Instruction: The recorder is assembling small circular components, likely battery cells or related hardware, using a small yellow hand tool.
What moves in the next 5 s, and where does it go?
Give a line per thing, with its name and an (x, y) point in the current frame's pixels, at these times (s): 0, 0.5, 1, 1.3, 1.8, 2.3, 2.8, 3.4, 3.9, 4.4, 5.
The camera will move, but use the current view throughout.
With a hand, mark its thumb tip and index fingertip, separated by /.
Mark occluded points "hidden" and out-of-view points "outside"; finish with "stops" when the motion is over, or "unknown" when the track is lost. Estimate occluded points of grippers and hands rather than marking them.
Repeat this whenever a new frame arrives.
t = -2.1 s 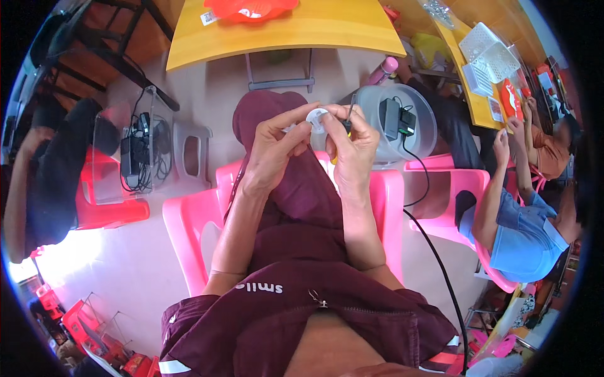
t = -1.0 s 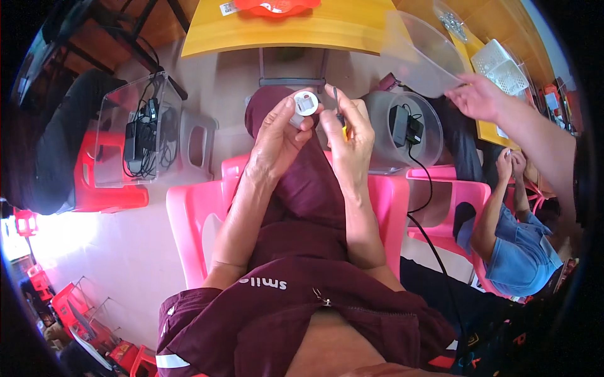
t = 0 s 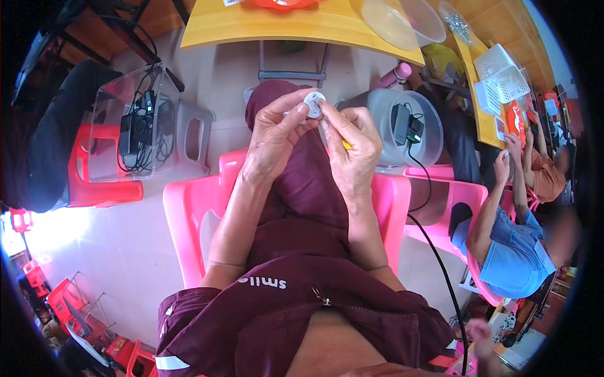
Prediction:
white round plastic component: (314, 105) (315, 107) (312, 105) (313, 105) (311, 106) (309, 105) (312, 103) (314, 99) (324, 100) (326, 101) (327, 106)
left hand: (302, 105)/(311, 89) (302, 107)/(312, 93) (299, 104)/(311, 91) (303, 107)/(311, 91) (304, 109)/(309, 93) (298, 104)/(307, 89) (301, 105)/(310, 88) (307, 104)/(309, 87) (315, 102)/(322, 88) (316, 104)/(323, 90) (321, 108)/(326, 95)
right hand: (324, 122)/(325, 102) (324, 125)/(320, 109) (323, 127)/(319, 109) (322, 126)/(319, 109) (320, 127)/(316, 110) (324, 125)/(319, 109) (320, 122)/(317, 103) (321, 116)/(319, 97) (332, 118)/(332, 99) (334, 120)/(332, 101) (337, 124)/(332, 106)

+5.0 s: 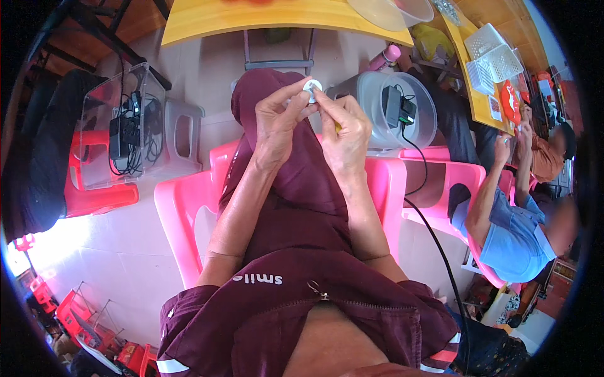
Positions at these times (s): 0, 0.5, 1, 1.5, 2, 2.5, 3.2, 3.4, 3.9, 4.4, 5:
yellow-handled hand tool: (335, 123) (338, 119) (337, 122) (336, 122) (332, 123) (337, 123) (336, 123) (336, 123) (335, 126) (332, 124) (327, 114)
white round plastic component: (312, 90) (313, 93) (313, 95) (313, 96) (313, 97) (312, 97) (315, 96) (316, 96) (310, 96) (309, 96) (298, 33)
left hand: (306, 93)/(312, 79) (302, 88)/(312, 81) (302, 90)/(313, 83) (303, 91)/(311, 84) (303, 92)/(310, 84) (301, 92)/(311, 85) (304, 92)/(312, 86) (305, 92)/(314, 85) (299, 92)/(308, 83) (301, 92)/(307, 83) (294, 31)/(296, 27)
right hand: (324, 108)/(318, 90) (334, 115)/(329, 96) (330, 112)/(324, 100) (328, 111)/(322, 102) (325, 109)/(319, 101) (331, 111)/(327, 103) (328, 110)/(324, 103) (328, 108)/(324, 101) (326, 115)/(323, 106) (324, 112)/(319, 103) (322, 108)/(321, 94)

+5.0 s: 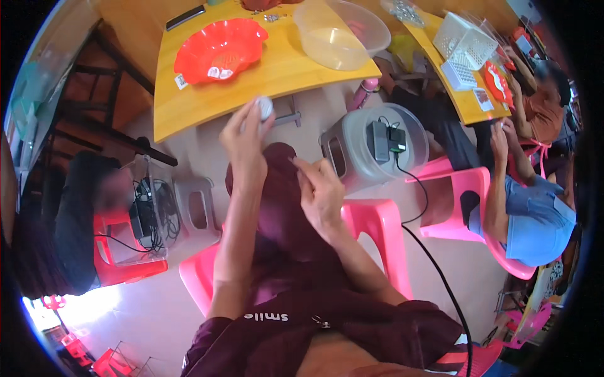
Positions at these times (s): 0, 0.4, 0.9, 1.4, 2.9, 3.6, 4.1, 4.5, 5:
yellow-handled hand tool: (307, 179) (283, 197) (283, 194) (285, 195) (330, 195) (331, 189) (339, 187) (338, 204) (336, 204)
white round plastic component: (263, 107) (282, 80) (300, 55) (316, 35) (316, 35) hidden hidden hidden hidden
white round plastic component: (226, 74) (226, 74) (226, 74) hidden (310, 176) (310, 179) (305, 172) (311, 174) (310, 173)
clear plastic bowl: (341, 34) (341, 34) (338, 32) (314, 49) stops
left hand: (255, 114)/(258, 105) (344, 11)/(337, 11) (358, 65)/(340, 55) (238, 33)/(234, 30) (290, 179)/(299, 168) (297, 182)/(302, 167) (293, 180)/(303, 164) (305, 190)/(307, 164) unknown
right hand: (301, 175)/(297, 163) (278, 189)/(272, 175) (279, 189)/(274, 175) (279, 189)/(274, 177) (303, 194)/(314, 168) (309, 196)/(306, 169) (329, 188)/(320, 169) (323, 190)/(317, 179) (324, 192)/(318, 178)

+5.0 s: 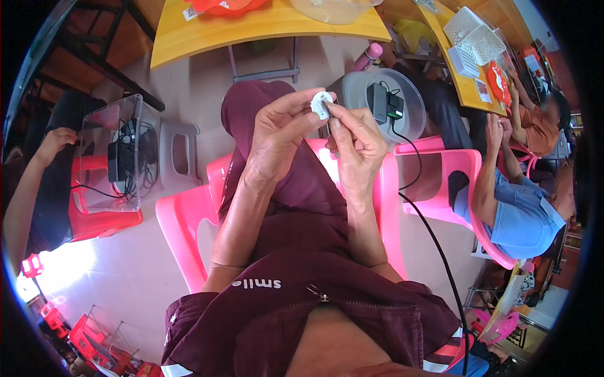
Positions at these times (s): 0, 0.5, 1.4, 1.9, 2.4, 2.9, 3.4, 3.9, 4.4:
yellow-handled hand tool: (347, 136) (346, 139) (346, 138) (339, 137) (347, 139) (334, 139) (337, 139) (332, 136) (327, 133)
white round plastic component: (320, 104) (319, 104) (313, 105) (310, 103) stops
right hand: (335, 121)/(332, 105) (329, 123)/(329, 104) (326, 122)/(322, 106) (319, 124)/(315, 112) (328, 121)/(326, 105) (322, 124)/(317, 106) (320, 122)/(316, 103) unknown

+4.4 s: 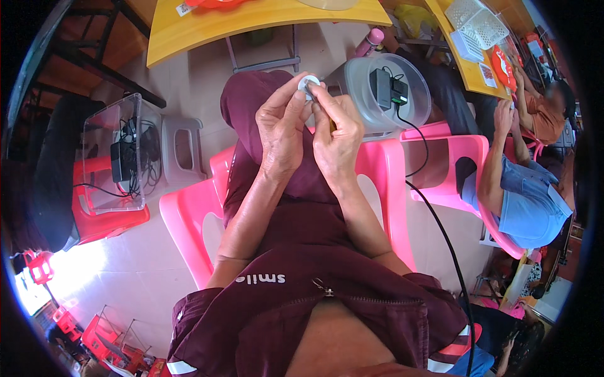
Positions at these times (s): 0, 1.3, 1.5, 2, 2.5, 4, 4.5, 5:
yellow-handled hand tool: (329, 121) (335, 122) (336, 121) (335, 123) (331, 126) (316, 125) (306, 125) (305, 127)
white round plastic component: (309, 87) (310, 90) (311, 92) (309, 95) (305, 96) outside outside outside
white round plastic component: outside outside outside outside outside outside outside (244, 27)
left hand: (302, 93)/(308, 75) (301, 91)/(309, 77) (299, 91)/(309, 78) (313, 100)/(311, 81) (311, 99)/(306, 84) outside outside (217, 4)/outside
right hand: (319, 105)/(314, 85) (323, 107)/(321, 91) (326, 106)/(325, 85) (324, 109)/(323, 87) (321, 112)/(319, 90) (303, 114)/(301, 104) (296, 114)/(294, 105) (296, 116)/(293, 106)

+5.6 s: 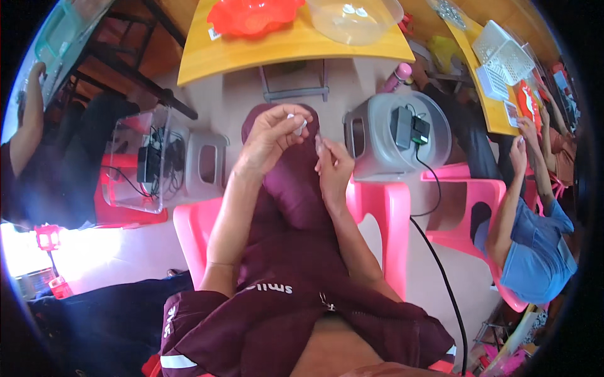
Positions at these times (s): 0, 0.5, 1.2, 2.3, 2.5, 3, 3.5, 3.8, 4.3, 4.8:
yellow-handled hand tool: (327, 158) (304, 161) (286, 162) (326, 188) (326, 199) (329, 196) (332, 194) (331, 193) (329, 189) (323, 191)
white round plastic component: (297, 123) (252, 59) hidden (286, 150) (291, 153) (299, 156) (303, 155) (303, 155) (302, 155) (297, 154)
left hand: (297, 114)/(303, 111) (264, 51)/(246, 34) (236, 42)/(226, 18) (266, 144)/(297, 127) (267, 146)/(293, 132) (278, 149)/(299, 136) (283, 146)/(305, 137) (285, 147)/(305, 138) (283, 147)/(302, 139) (280, 145)/(300, 139)
right hand: (320, 146)/(317, 138) (295, 153)/(289, 144) (279, 154)/(277, 147) (312, 171)/(311, 157) (308, 176)/(305, 163) (308, 174)/(306, 160) (311, 174)/(310, 161) (311, 174)/(309, 160) (310, 172)/(308, 161) (307, 173)/(299, 163)

